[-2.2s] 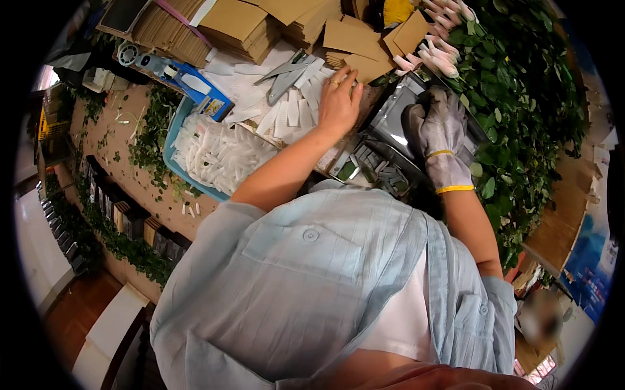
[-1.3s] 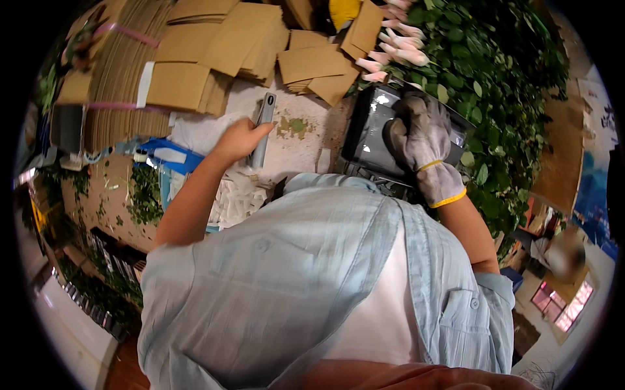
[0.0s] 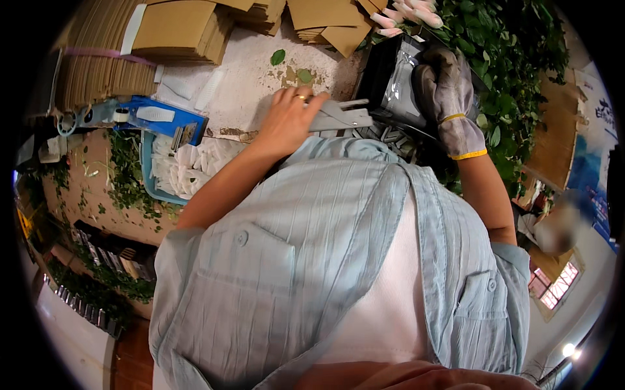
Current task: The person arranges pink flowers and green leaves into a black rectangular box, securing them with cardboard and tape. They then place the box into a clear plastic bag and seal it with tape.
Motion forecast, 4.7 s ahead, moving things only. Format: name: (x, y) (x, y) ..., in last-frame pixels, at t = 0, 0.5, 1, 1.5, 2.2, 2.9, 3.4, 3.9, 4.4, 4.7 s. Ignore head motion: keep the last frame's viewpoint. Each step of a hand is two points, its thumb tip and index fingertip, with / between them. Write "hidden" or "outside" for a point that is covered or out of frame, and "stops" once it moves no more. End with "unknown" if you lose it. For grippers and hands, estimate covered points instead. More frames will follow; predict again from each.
grey plier stapler: (335, 117) (338, 120) (341, 114) (360, 40) (452, 61) (500, 130) (476, 121) (511, 162) (332, 122) (292, 84)
left hand: (311, 131)/(325, 97) (312, 127)/(336, 99) (313, 105)/(339, 92) (326, 48)/(345, 38) (458, 72)/(447, 64) (435, 111)/(457, 92) (437, 93)/(457, 91) (281, 110)/(277, 99) (250, 141)/(237, 118) (225, 77)/(209, 73)
right hand: (431, 66)/(433, 55) (429, 68)/(433, 57) (430, 70)/(432, 58) (430, 74)/(431, 59) (482, 99)/(490, 77) (497, 152)/(499, 127) (477, 138)/(474, 117) (510, 175)/(502, 157) (341, 137)/(347, 125) (307, 122)/(316, 123)

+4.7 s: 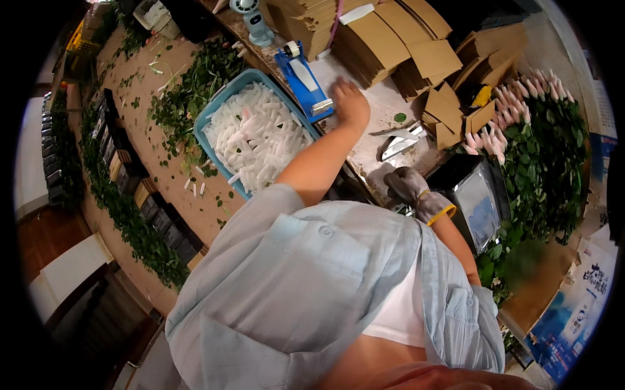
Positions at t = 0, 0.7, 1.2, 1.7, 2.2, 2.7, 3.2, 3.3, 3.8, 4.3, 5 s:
empty white tape core: (292, 49) (292, 49) (292, 49) (292, 49) (292, 49) (292, 49) (292, 49) (292, 49) (303, 49) (304, 46) (386, 192)
black tape dispenser spool: (290, 50) (290, 50) (290, 50) hidden hidden hidden hidden hidden hidden (303, 44) (382, 195)
left hand: (356, 100)/(350, 87) (328, 133)/(335, 126) (329, 119)/(342, 117) (378, 116)/(386, 112) (520, 231)/(518, 225) (480, 204)/(482, 195) (378, 156)/(363, 160) (334, 116)/(325, 118) (298, 34)/(300, 37) (318, 46)/(301, 35) (377, 198)/(384, 155)
right hand: (388, 174)/(389, 180) (349, 118)/(348, 114) (375, 202)/(372, 205) (408, 231)/(406, 230) (440, 256)/(438, 256) (413, 269)/(412, 264) (440, 242)/(442, 232) (439, 236)/(440, 222) (388, 204)/(384, 188) (395, 205)/(392, 192) (388, 196)/(388, 174)

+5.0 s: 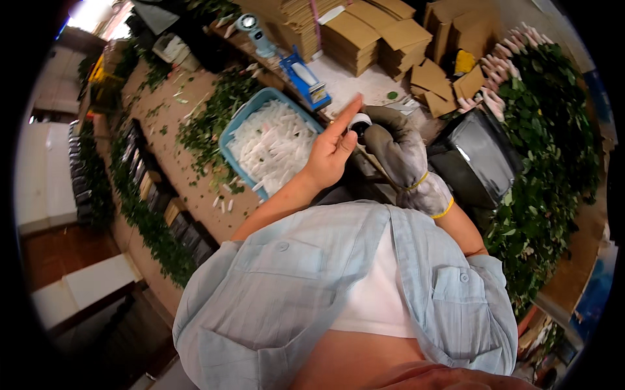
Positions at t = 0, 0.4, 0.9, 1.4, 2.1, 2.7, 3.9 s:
empty white tape core: (359, 123) (329, 167) (273, 204) hidden hidden hidden hidden
black tape dispenser spool: (359, 130) (328, 177) (272, 211) (247, 218) (257, 181) (263, 162) (268, 164)
left hand: (356, 133)/(354, 98) (320, 169)/(327, 153) (270, 207)/(278, 196) (247, 215)/(254, 216) (274, 168)/(273, 164) (268, 163)/(266, 157) (270, 170)/(268, 162)
right hand: (368, 132)/(363, 115) (336, 178)/(335, 163) (276, 213)/(275, 206) (246, 207)/(250, 206) (299, 157)/(304, 157) (283, 132)/(287, 127) (343, 65)/(345, 63)

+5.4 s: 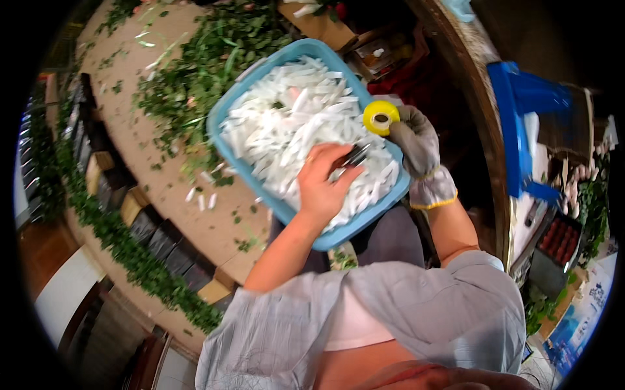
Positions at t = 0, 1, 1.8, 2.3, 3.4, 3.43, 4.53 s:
black tape dispenser spool: (353, 156) outside (528, 383) (515, 386) (544, 354) (545, 352) (550, 293)
yellow tape roll: (381, 118) (530, 386) (538, 344) (522, 348) (535, 318) (535, 316) (531, 264)

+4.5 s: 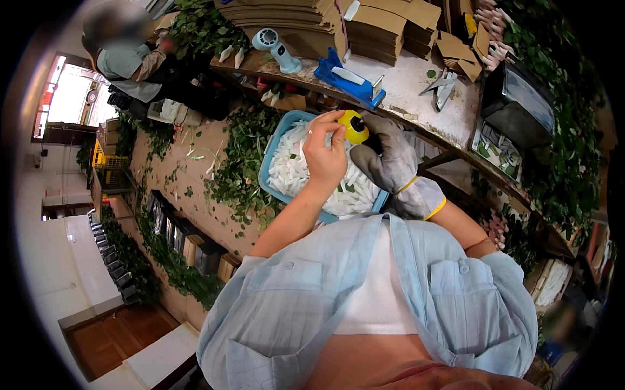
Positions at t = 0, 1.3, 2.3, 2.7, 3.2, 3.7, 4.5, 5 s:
black tape dispenser spool: (357, 124) hidden hidden (323, 61) (323, 61) hidden hidden hidden
yellow tape roll: (353, 127) (325, 54) stops
left hand: (344, 125)/(340, 124) (322, 46)/(317, 46) (338, 60)/(334, 60) (393, 103)/(391, 103) (375, 116)/(381, 120) (396, 101)/(399, 105) (491, 70)/(491, 68) (467, 74)/(464, 78)
right hand: (361, 145)/(370, 119) (339, 65)/(339, 63) (389, 43)/(394, 42) (401, 96)/(393, 100) (406, 116)/(401, 123) (448, 129)/(448, 133) (524, 99)/(521, 76) (524, 86)/(521, 70)

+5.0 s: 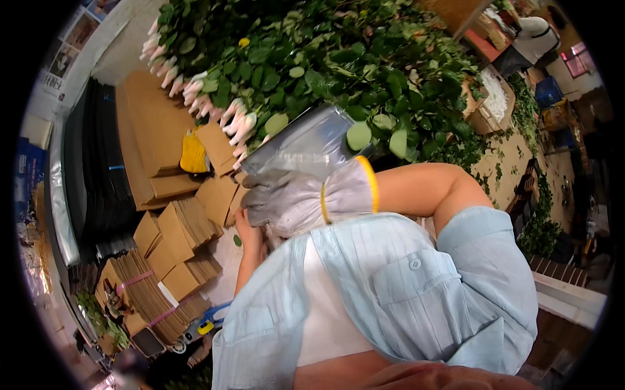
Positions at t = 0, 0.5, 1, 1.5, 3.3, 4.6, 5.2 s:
rose bouquet in black cardboard and clear plastic: (303, 156) (345, 102) (507, 163) (531, 237) (437, 309) hidden hidden
left hand: (246, 203)/(249, 199) (262, 132)/(291, 116) (489, 231)/(509, 203) (519, 255)/(543, 244) (450, 292)/(444, 288) (392, 277)/(396, 270) (372, 302)/(372, 296)
right hand: (273, 231)/(252, 216) (499, 108)/(503, 91) (494, 149)/(498, 132) (548, 244)/(547, 228) (437, 320)/(440, 315) (385, 286)/(385, 288) (442, 284)/(442, 288)

